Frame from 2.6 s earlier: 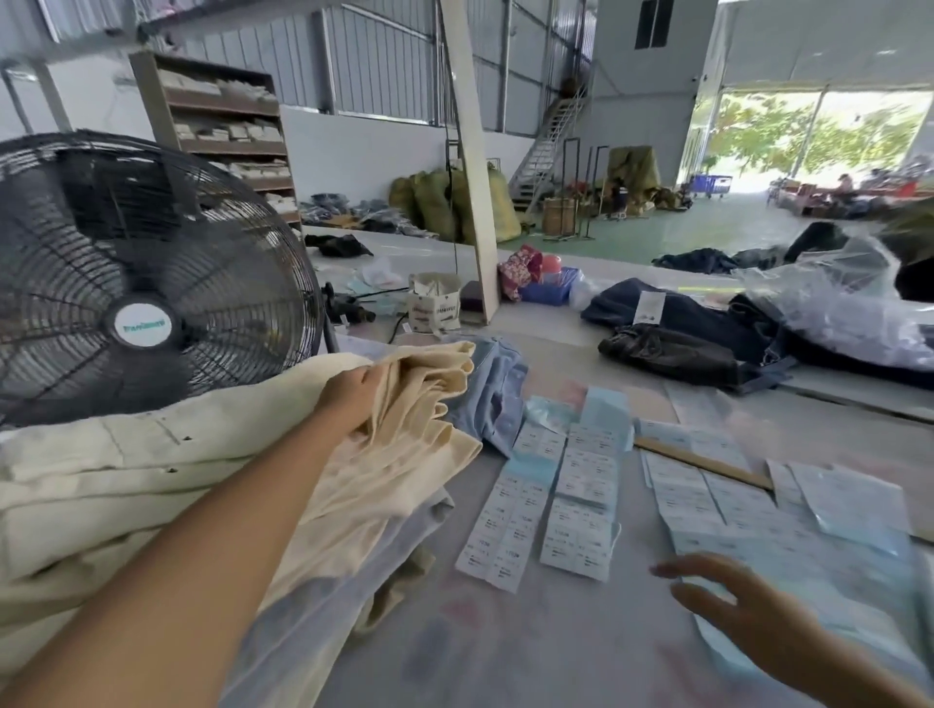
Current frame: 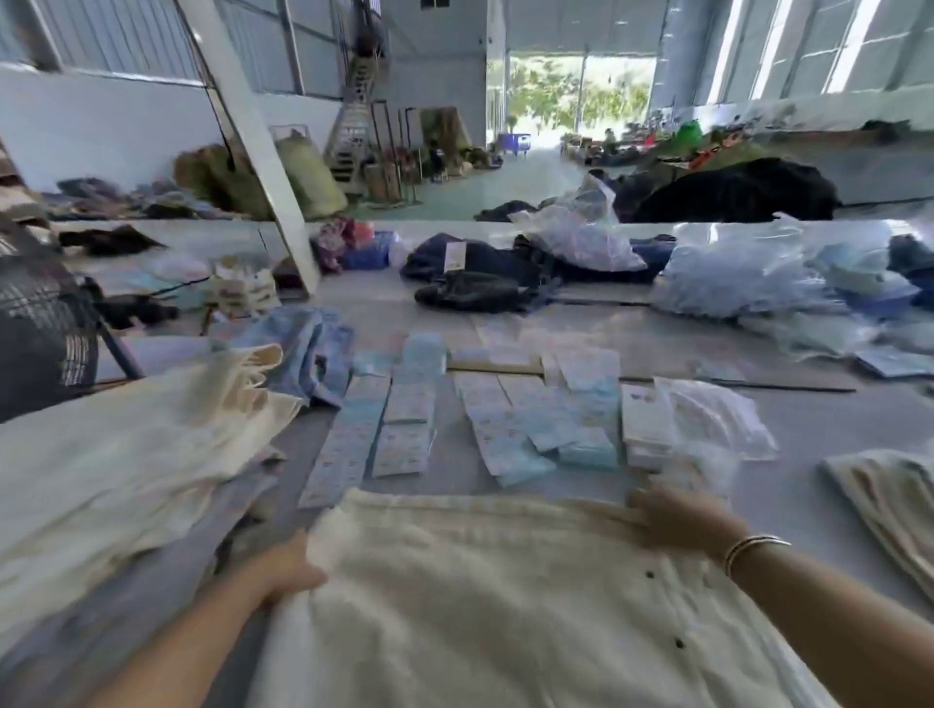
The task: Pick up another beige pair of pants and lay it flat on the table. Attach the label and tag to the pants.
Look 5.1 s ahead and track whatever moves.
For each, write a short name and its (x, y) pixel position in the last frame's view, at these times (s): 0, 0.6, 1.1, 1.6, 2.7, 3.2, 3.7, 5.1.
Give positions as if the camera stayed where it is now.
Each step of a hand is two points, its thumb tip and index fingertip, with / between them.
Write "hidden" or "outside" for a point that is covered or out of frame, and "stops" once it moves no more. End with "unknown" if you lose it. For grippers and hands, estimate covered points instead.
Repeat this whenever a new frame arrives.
beige pants: (511, 613) (523, 649) (423, 636) (416, 643) (417, 641) (414, 642) (419, 644) (438, 643)
left hand: (322, 582)/(307, 549) (517, 563)/(499, 512) (493, 555)/(510, 560) (486, 558)/(484, 565) (523, 552)/(528, 542) (522, 606)/(532, 558) (543, 618)/(562, 612) (535, 598)/(558, 578)
right hand: (631, 534)/(634, 523) (719, 599)/(728, 596) (487, 561)/(501, 563) (534, 556)/(517, 573) (517, 578)/(526, 539) (524, 572)/(530, 552) (609, 579)/(611, 560) (669, 609)/(619, 548)

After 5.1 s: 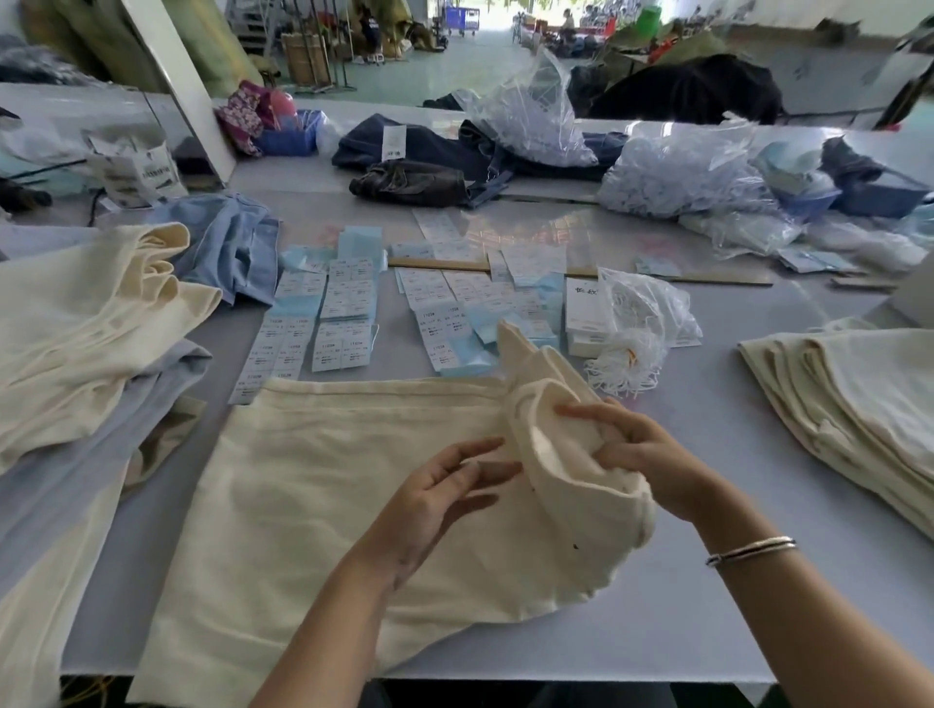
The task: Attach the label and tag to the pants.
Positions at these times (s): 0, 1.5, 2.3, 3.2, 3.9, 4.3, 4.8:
beige pants: (387, 518) (448, 483) stops
white printed hang tag: (588, 307) (588, 307) (583, 305) (331, 412) (338, 431) (337, 432) (330, 422)
small white sticker label: (355, 356) (355, 356) (355, 356) (355, 356) (355, 356) (355, 360) (449, 307)
left hand: (478, 463)/(499, 446) (494, 465)/(491, 437) (497, 464)/(494, 435) (324, 374)/(320, 386) (330, 395)/(342, 393) (331, 395)/(343, 395) (327, 386)/(334, 391)
right hand: (598, 466)/(557, 416) (593, 319)/(587, 319) (586, 307)/(589, 316) (385, 351)/(382, 356) (347, 357)/(358, 363) (357, 356)/(364, 363) (447, 302)/(447, 308)

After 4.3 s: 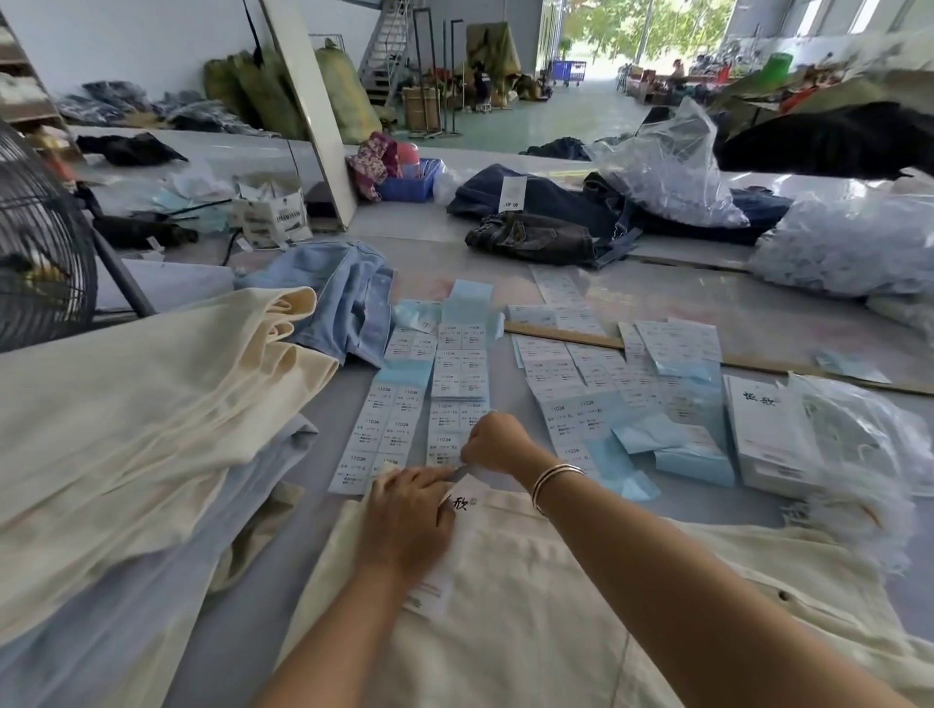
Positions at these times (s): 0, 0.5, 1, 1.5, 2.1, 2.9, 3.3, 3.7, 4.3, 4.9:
white printed hang tag: (444, 549) (438, 535) (578, 585) (632, 614) (657, 606) (655, 605) (655, 604) (654, 582) (770, 534) (727, 471)
small white sticker label: (470, 453) (601, 412) (597, 590) (647, 630) (669, 615) (665, 612) (665, 611) (665, 589) hidden hidden
left hand: (444, 505)/(454, 499) (441, 493)/(445, 494) (545, 523)/(585, 525) (631, 570)/(652, 573) (651, 566)/(653, 572) (646, 568)/(638, 570) (643, 569)/(638, 568) (622, 559)/(606, 485) (813, 472)/(781, 468) (748, 428)/(731, 447)
right hand: (472, 447)/(477, 453) (594, 403)/(594, 410) (615, 597)/(592, 575) (642, 648)/(623, 625) (839, 529)/(831, 529) (845, 469)/(837, 480) (822, 479)/(813, 474) (802, 478)/(800, 479) (814, 489)/(809, 485) (839, 500)/(836, 494)

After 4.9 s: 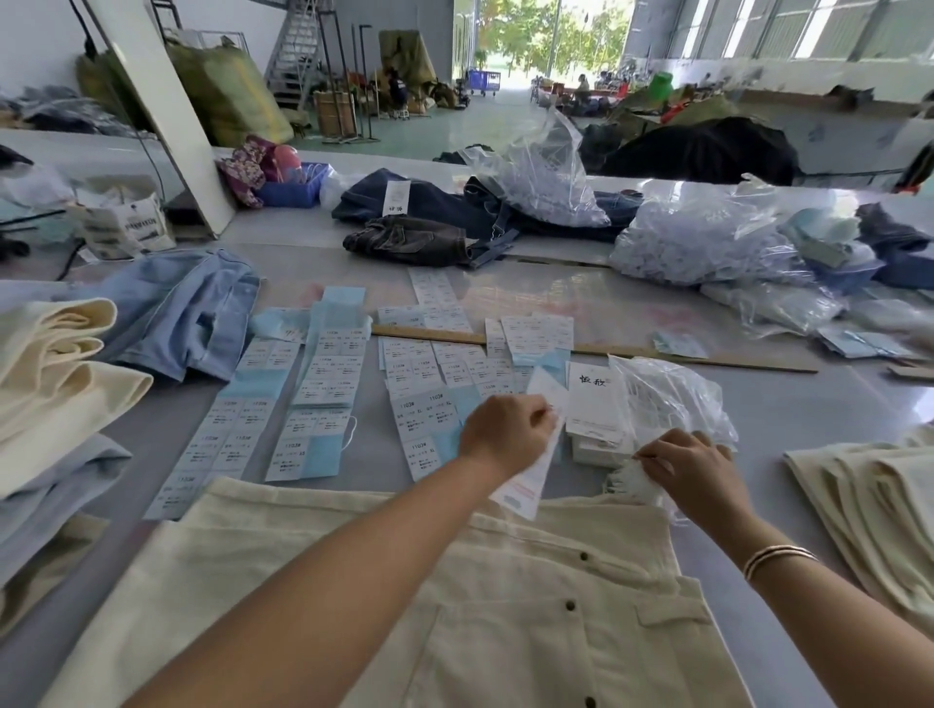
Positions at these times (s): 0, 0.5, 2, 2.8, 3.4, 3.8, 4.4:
white printed hang tag: (534, 450) (551, 520) (427, 657) (414, 667) (421, 667) (424, 675) (429, 670)
small white sticker label: hidden (554, 518) (429, 662) (416, 657) (425, 663) (428, 671) (435, 668)
thin white tag string: (620, 457) (608, 470) (557, 546) (474, 544) (484, 538) (466, 548) (469, 551)
left hand: (552, 408)/(543, 427) (568, 468)/(549, 487) (464, 604)/(476, 539) (433, 573)/(445, 566) (446, 582)/(444, 565) (450, 588)/(445, 558) (447, 595)/(442, 573)
right hand: (647, 465)/(645, 460) (632, 478)/(635, 471) (555, 539)/(559, 547) (489, 550)/(472, 529) (486, 537)/(486, 536) (467, 546)/(463, 560) (458, 558)/(448, 574)

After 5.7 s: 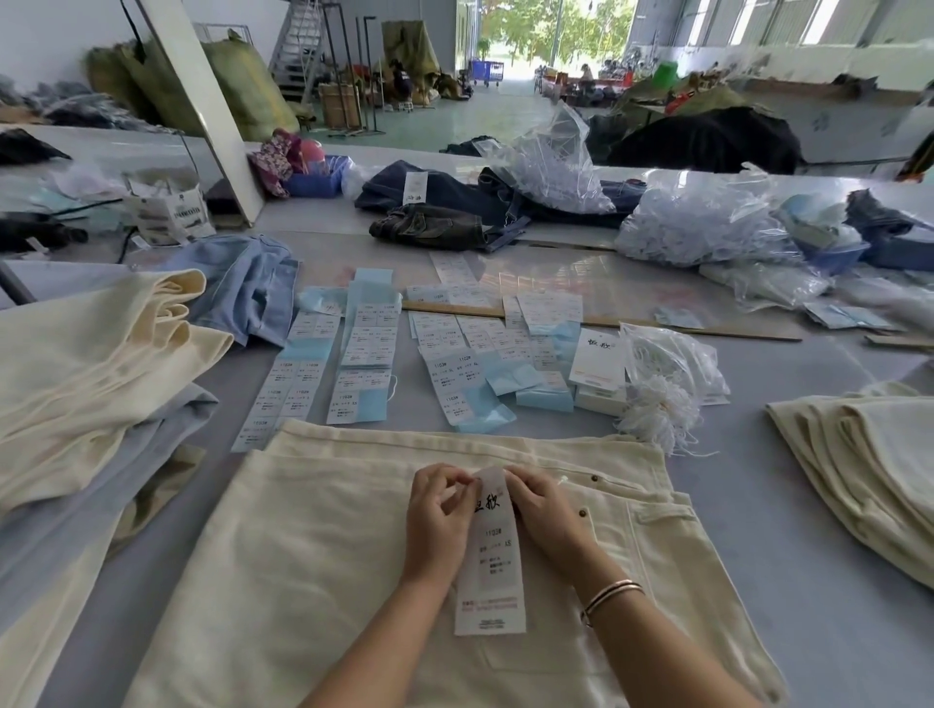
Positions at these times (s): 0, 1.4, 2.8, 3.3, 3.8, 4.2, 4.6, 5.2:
white printed hang tag: (492, 552) (603, 581) (595, 602) (622, 584) (626, 568) (691, 592) (713, 592) (714, 603)
small white sticker label: (495, 550) (596, 583) (596, 607) (622, 587) (626, 571) (691, 584) (711, 586) hidden
thin white tag string: (493, 469) (663, 518) (641, 498) (663, 505) (666, 500) (660, 500) (665, 494) (654, 487)
left hand: (475, 479)/(474, 481) (658, 512)/(655, 502) (624, 472)/(628, 476) (653, 503)/(662, 506) (644, 499)/(651, 501) (641, 495)/(648, 497) (641, 503)/(648, 499) (629, 492)/(637, 492)
right hand: (494, 472)/(475, 483) (674, 525)/(667, 534) (661, 511)/(643, 514) (668, 509)/(665, 498) (672, 504)/(667, 483) (677, 507)/(676, 484) (672, 495)/(673, 475) (661, 476)/(669, 464)

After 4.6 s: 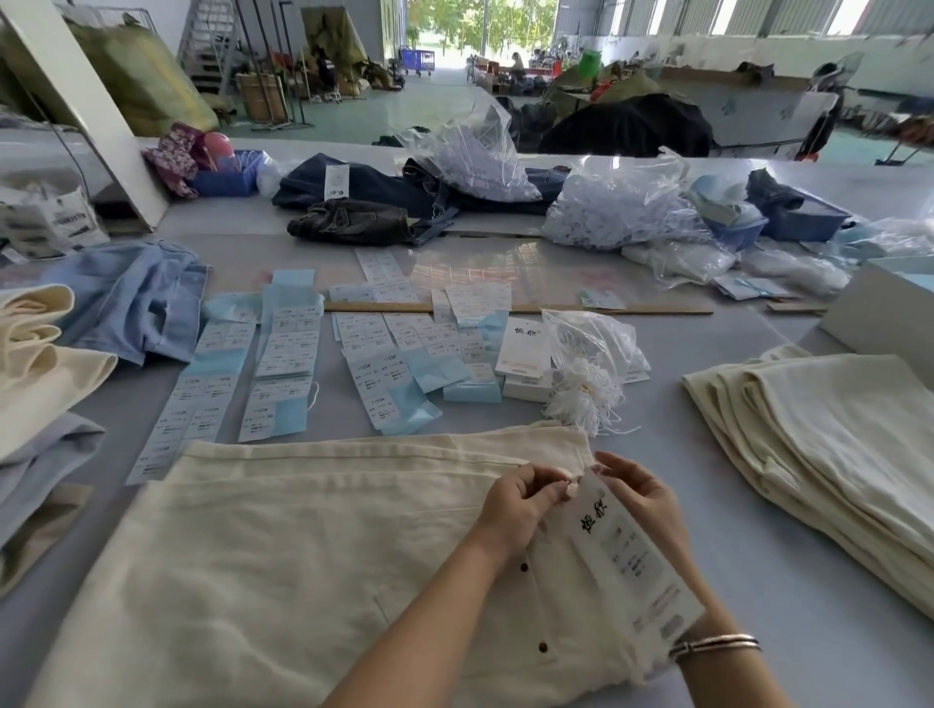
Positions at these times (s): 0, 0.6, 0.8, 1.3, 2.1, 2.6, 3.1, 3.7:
white printed hang tag: (630, 566) (630, 578) (619, 578) (618, 579) (617, 580) (618, 580) (619, 574) hidden
thin white tag string: (584, 476) (572, 471) (564, 476) (560, 477) stops
left hand: (563, 487)/(569, 483) (550, 478)/(556, 478) (551, 479)/(555, 483) (549, 478)/(553, 483) (553, 481)/(558, 486) (553, 482)/(556, 485) (557, 482)/(557, 486) (555, 477)/(533, 479)
right hand: (590, 477)/(590, 456) (578, 460)/(584, 447) (565, 464)/(576, 455) (560, 465)/(574, 453) (559, 466)/(571, 453) (560, 466)/(571, 455) (558, 466)/(569, 456) (551, 470)/(558, 464)

